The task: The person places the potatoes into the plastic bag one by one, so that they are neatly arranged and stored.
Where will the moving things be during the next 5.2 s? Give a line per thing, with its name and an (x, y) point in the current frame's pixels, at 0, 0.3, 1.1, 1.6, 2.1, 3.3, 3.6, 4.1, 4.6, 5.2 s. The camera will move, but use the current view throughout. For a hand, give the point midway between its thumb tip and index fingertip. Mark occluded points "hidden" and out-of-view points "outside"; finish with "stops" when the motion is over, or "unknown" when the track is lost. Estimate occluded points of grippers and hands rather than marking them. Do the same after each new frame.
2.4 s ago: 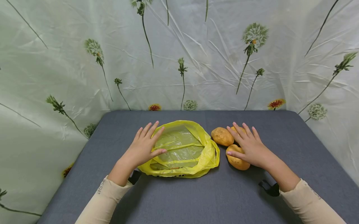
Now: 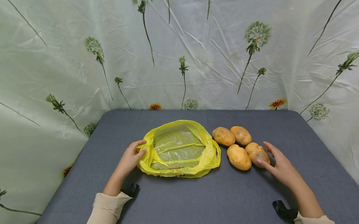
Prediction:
potato with gray patch: (257, 154) (257, 154) (259, 151) (254, 145) (242, 139) (192, 133) (182, 134) (173, 136) (168, 137) (168, 137)
right hand: (260, 151) (261, 154) (264, 152) (258, 147) (244, 140) (192, 134) (181, 134) (172, 135) stops

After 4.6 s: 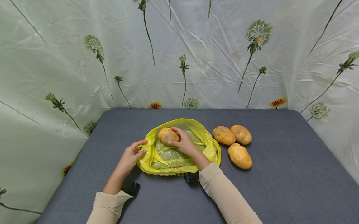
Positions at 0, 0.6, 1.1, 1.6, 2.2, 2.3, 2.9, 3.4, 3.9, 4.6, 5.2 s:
right hand: (168, 135) (170, 134) (175, 133) (187, 133) (208, 138) (211, 138) (226, 142) (237, 148) (243, 154) stops

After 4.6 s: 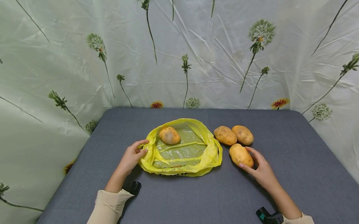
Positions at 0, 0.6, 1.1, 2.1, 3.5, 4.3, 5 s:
smooth golden potato: (241, 156) (241, 154) (239, 151) (222, 140) (190, 130) (188, 132) (188, 133)
right hand: (242, 157) (243, 156) (241, 153) (224, 141) (188, 130) stops

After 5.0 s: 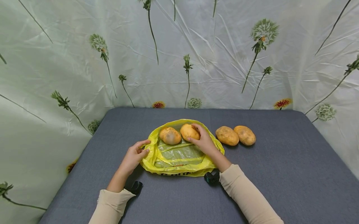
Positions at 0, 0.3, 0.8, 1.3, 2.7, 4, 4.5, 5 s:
blotchy golden potato: (245, 135) (245, 135) (245, 135) (245, 135) (245, 135) (245, 135) (247, 131) (248, 128)
right hand: (188, 131) (189, 130) (194, 130) (208, 129) (246, 133) (248, 136) (251, 134) (253, 132)

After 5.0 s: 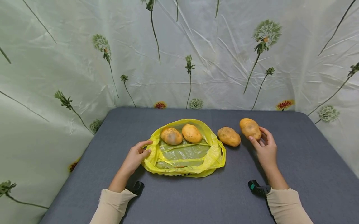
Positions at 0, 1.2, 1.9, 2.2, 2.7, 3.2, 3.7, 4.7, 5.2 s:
blotchy golden potato: (250, 129) (231, 127) (202, 133) (190, 136) (175, 144) (167, 148) (166, 151) (167, 153) (167, 153)
right hand: (255, 133) (236, 132) (206, 138) (194, 140) (178, 146) (169, 149) (167, 152) (175, 146) (187, 140)

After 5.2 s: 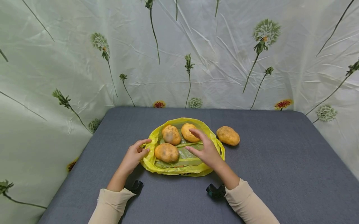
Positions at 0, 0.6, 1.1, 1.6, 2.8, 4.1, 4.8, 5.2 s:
brownish speckled potato: (228, 136) (228, 136) (228, 136) (228, 136) (230, 134) (218, 131) (199, 139) (193, 145)
right hand: (187, 139) (207, 134) (221, 132) (231, 133) (233, 136) (222, 134) (202, 144) (195, 147)

